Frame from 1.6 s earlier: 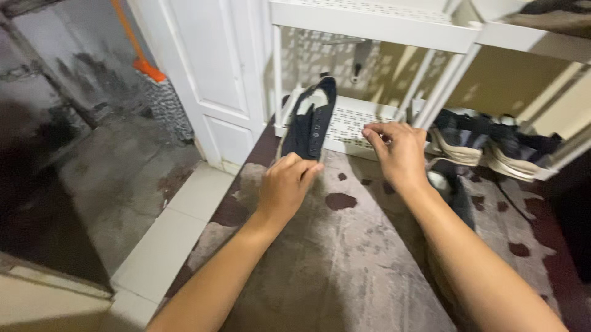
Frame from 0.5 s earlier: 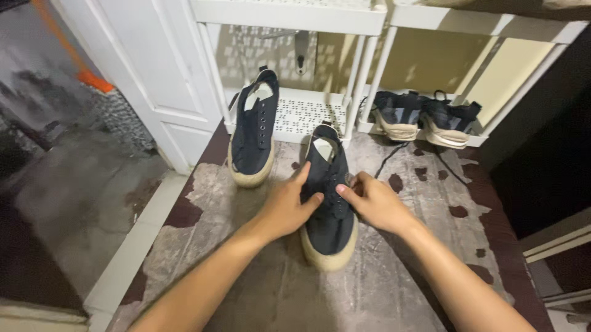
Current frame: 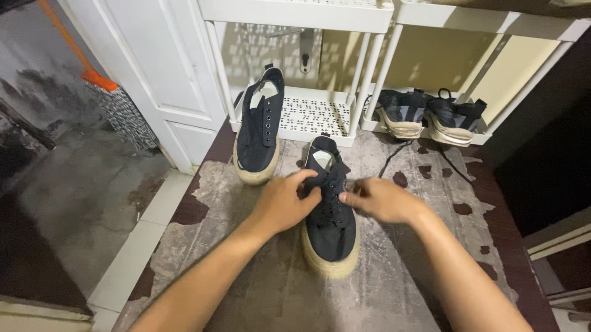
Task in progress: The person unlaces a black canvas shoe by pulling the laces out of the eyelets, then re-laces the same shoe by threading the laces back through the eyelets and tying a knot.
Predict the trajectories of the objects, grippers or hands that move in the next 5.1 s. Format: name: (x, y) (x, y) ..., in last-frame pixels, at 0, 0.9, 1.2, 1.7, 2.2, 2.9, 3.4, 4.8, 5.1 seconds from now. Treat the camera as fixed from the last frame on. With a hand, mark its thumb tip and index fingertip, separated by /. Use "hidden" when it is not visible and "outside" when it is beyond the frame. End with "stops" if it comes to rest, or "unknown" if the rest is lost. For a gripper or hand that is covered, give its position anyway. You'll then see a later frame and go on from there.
black shoelace: (331, 196) (332, 192) (331, 190) (331, 189) (332, 185) (341, 184) (334, 197) (325, 193) (325, 193)
left hand: (316, 192)/(314, 177) (311, 190)/(310, 183) (311, 188)/(313, 176) (297, 174)/(305, 157) (272, 161)/(274, 146) (274, 159)/(280, 149) (319, 183)/(323, 176) (310, 188)/(316, 172) (311, 188)/(319, 173)
right hand: (341, 195)/(355, 197) (345, 170)/(346, 165) (347, 170)/(346, 167) (350, 166)/(350, 165) (367, 159)/(366, 161) (390, 155)/(388, 156) (350, 172)/(349, 165) (325, 187)/(329, 183) (324, 188)/(330, 183)

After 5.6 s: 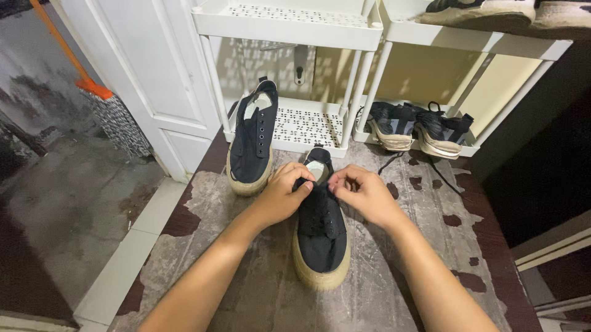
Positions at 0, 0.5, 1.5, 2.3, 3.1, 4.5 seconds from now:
left hand: (310, 184)/(310, 181) (314, 198)/(315, 180) (269, 160)/(245, 131) (306, 182)/(306, 183) (315, 195)/(317, 187) (306, 195)/(312, 186)
right hand: (333, 189)/(333, 185) (332, 187)/(335, 183) (364, 162)/(374, 135) (335, 192)/(331, 183) (335, 196)/(330, 186) (337, 195)/(332, 194)

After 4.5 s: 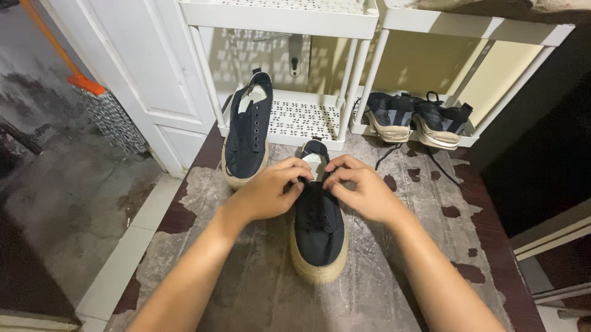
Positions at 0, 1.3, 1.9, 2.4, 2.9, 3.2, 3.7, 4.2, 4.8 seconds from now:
black shoelace: (320, 198) (317, 194) (321, 193) (321, 193) (328, 188) (330, 185) (319, 195) (339, 183) (336, 190)
left hand: (302, 188)/(308, 179) (301, 178)/(305, 171) (301, 177)/(305, 171) (303, 176)/(308, 169) (303, 175)/(306, 169) (303, 175)/(306, 169) (303, 175)/(306, 169) (300, 176)/(304, 170) (298, 182)/(302, 177)
right hand: (333, 188)/(329, 186) (322, 184)/(322, 179) (332, 175)/(333, 177) (328, 179)/(325, 167) (340, 173)/(343, 171) (349, 176)/(351, 176) (319, 179)/(318, 176) (360, 163)/(358, 166) (362, 179)/(364, 190)

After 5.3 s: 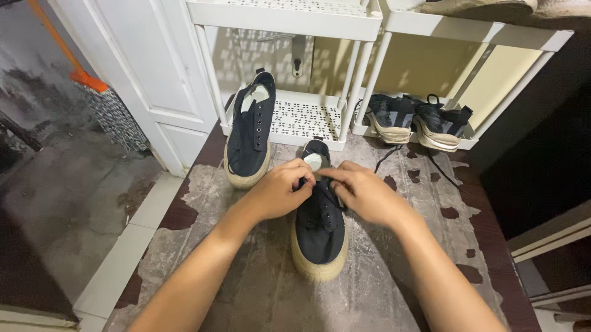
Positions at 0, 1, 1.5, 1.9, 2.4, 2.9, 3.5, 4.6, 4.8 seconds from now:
left hand: (310, 187)/(312, 182) (318, 183)/(316, 183) (315, 179)/(307, 186) (320, 180)/(317, 180) (301, 168)/(308, 173) (316, 171)/(318, 172) (327, 177)/(321, 154) (324, 178)/(326, 167) (323, 180)/(319, 179)
right hand: (333, 185)/(319, 167) (331, 185)/(331, 190) (333, 184)/(332, 188) stops

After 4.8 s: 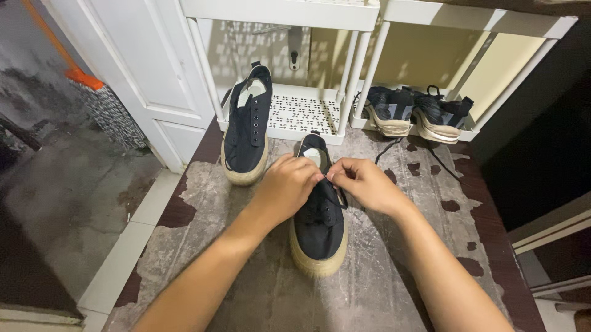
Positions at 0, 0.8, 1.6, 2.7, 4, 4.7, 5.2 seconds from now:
black shoelace: (327, 194) (324, 191) (330, 193) (318, 197) (319, 194) (311, 188) (322, 195)
left hand: (320, 176)/(316, 176) (281, 156)/(271, 134) (296, 170)/(307, 168) (303, 177)/(303, 168) (304, 173)/(311, 163) (305, 174)/(304, 167) (305, 173)/(302, 166)
right hand: (332, 177)/(332, 180) (335, 177)/(332, 179) (336, 175)/(337, 187) (314, 187)/(320, 177) (321, 187)/(323, 181) (308, 188)/(320, 180) (325, 185)/(332, 183)

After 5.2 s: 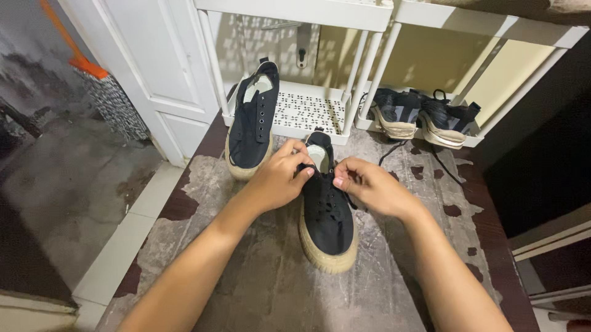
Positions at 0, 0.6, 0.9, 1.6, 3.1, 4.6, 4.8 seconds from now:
black shoelace: (328, 194) (316, 186) (329, 195) (317, 181) (313, 171) (316, 187) (326, 195)
right hand: (331, 184)/(338, 182) (316, 186)/(325, 180) (339, 187)/(340, 186) (322, 185)/(330, 181) (305, 191)/(330, 187) (314, 188)/(327, 184) (330, 189)/(338, 189)

